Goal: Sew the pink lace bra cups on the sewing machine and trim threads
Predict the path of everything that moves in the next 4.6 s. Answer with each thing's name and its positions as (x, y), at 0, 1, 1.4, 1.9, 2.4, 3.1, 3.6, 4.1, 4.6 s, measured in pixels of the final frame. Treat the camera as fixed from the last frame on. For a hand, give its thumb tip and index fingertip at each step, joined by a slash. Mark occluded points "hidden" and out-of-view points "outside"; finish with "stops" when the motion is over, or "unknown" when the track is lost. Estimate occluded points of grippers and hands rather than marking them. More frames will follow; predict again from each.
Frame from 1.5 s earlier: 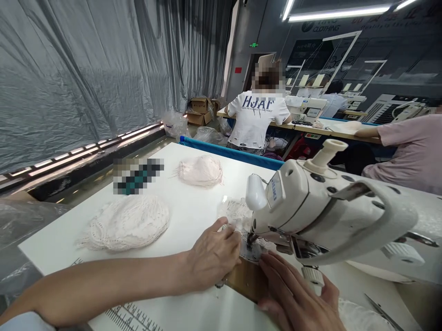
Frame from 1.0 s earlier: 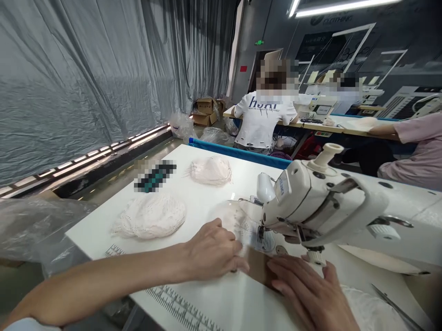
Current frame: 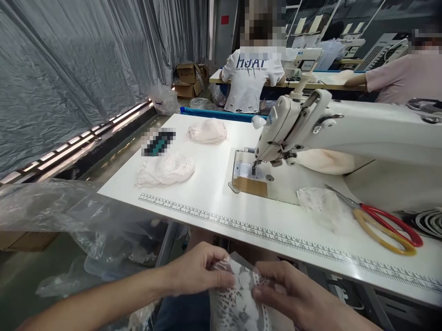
pale pink lace bra cup: (238, 299) (242, 281) (220, 220) (231, 189) (231, 176) (230, 174) (229, 174) (230, 173) (229, 181)
left hand: (241, 290)/(235, 285) (247, 270)/(232, 274) (243, 199)/(233, 198) (246, 180)/(244, 174) (255, 178)/(254, 182) (251, 179)/(254, 180) (251, 178)/(256, 178) (256, 179)/(257, 180) (259, 188)/(258, 188)
right hand: (253, 290)/(259, 306) (263, 283)/(252, 273) (245, 216)/(246, 226) (269, 189)/(253, 184) (273, 184)/(259, 181) (272, 189)/(262, 192) (272, 189)/(260, 192) (277, 185)/(262, 186) (266, 184)/(254, 173)

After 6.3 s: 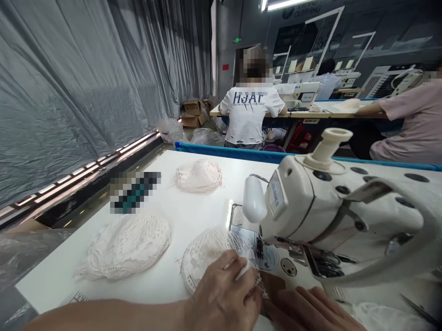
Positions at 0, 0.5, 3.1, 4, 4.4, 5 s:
pale pink lace bra cup: (215, 257) (212, 255) (225, 230) (203, 253) outside outside
pale pink lace bra cup: (383, 318) (383, 318) (383, 318) (383, 318) outside outside
left hand: (258, 283)/(256, 288) (254, 283)/(257, 285) (252, 262)/(258, 265) outside/(250, 301) outside outside/(230, 321)

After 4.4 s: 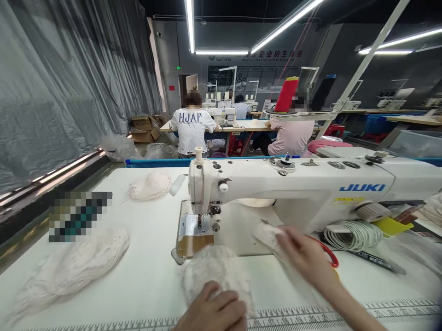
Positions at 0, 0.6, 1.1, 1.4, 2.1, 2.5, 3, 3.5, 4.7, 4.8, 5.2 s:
pale pink lace bra cup: (215, 276) (255, 239) stops
pale pink lace bra cup: (273, 239) (173, 322) (187, 303) (193, 300) (187, 293) (198, 271) (198, 268) (200, 270) (204, 242) (203, 240) (207, 240)
left hand: (240, 316)/(244, 323) (179, 291)/(180, 269) (179, 266)/(190, 260) (177, 280)/(182, 264) unknown
right hand: (281, 235)/(275, 240) outside/(157, 330) (187, 283)/(188, 260) (189, 263)/(199, 276) (199, 254)/(203, 265) (203, 234)/(209, 244) (204, 241)/(199, 236) (197, 256)/(195, 244) (203, 243)/(197, 242) (199, 244)/(197, 243) (206, 246)/(203, 244)

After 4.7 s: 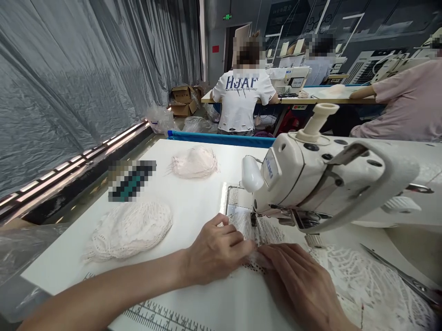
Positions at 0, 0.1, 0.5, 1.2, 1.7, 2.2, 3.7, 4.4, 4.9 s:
pale pink lace bra cup: (254, 244) (254, 242) (258, 242) (260, 242) (260, 241) (263, 238) (253, 221) (251, 212) (215, 271)
left hand: (250, 250)/(244, 246) (238, 239)/(239, 247) (249, 255)/(248, 262) (245, 251)/(246, 262) (250, 260)/(254, 265) (254, 257)/(256, 259) (249, 238)/(248, 245) (240, 216)/(243, 222) outside/(224, 324)
right hand: (268, 258)/(258, 253) (261, 257)/(256, 253) (272, 265)/(265, 257) (277, 268)/(263, 272) (274, 271)/(261, 272) (292, 274)/(270, 253) (268, 284)/(261, 240) (263, 258)/(265, 229) (260, 280)/(249, 265)

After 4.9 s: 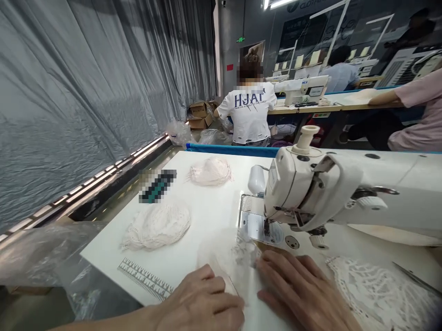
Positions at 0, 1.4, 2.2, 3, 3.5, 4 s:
pale pink lace bra cup: (228, 265) (222, 276) (222, 278) (220, 266) (225, 253) (240, 221)
left hand: (242, 324)/(236, 312) (257, 256)/(264, 244) (264, 265)/(268, 236) (244, 228)/(247, 221) (244, 242)/(247, 252) (255, 221)/(251, 233)
right hand: (269, 276)/(259, 263) (283, 273)/(274, 265) (278, 280)/(271, 284) (280, 285)/(269, 286) unknown

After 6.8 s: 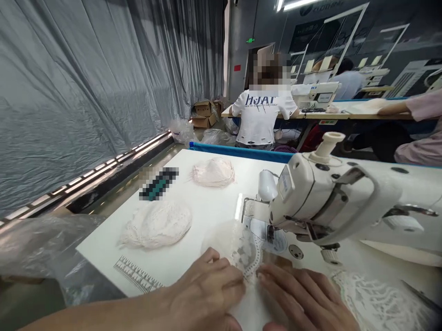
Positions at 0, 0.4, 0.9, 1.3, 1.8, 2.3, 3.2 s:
pale pink lace bra cup: (231, 250) (225, 280) outside hidden outside outside outside
left hand: (244, 329)/(236, 286) outside/(225, 318) outside unknown

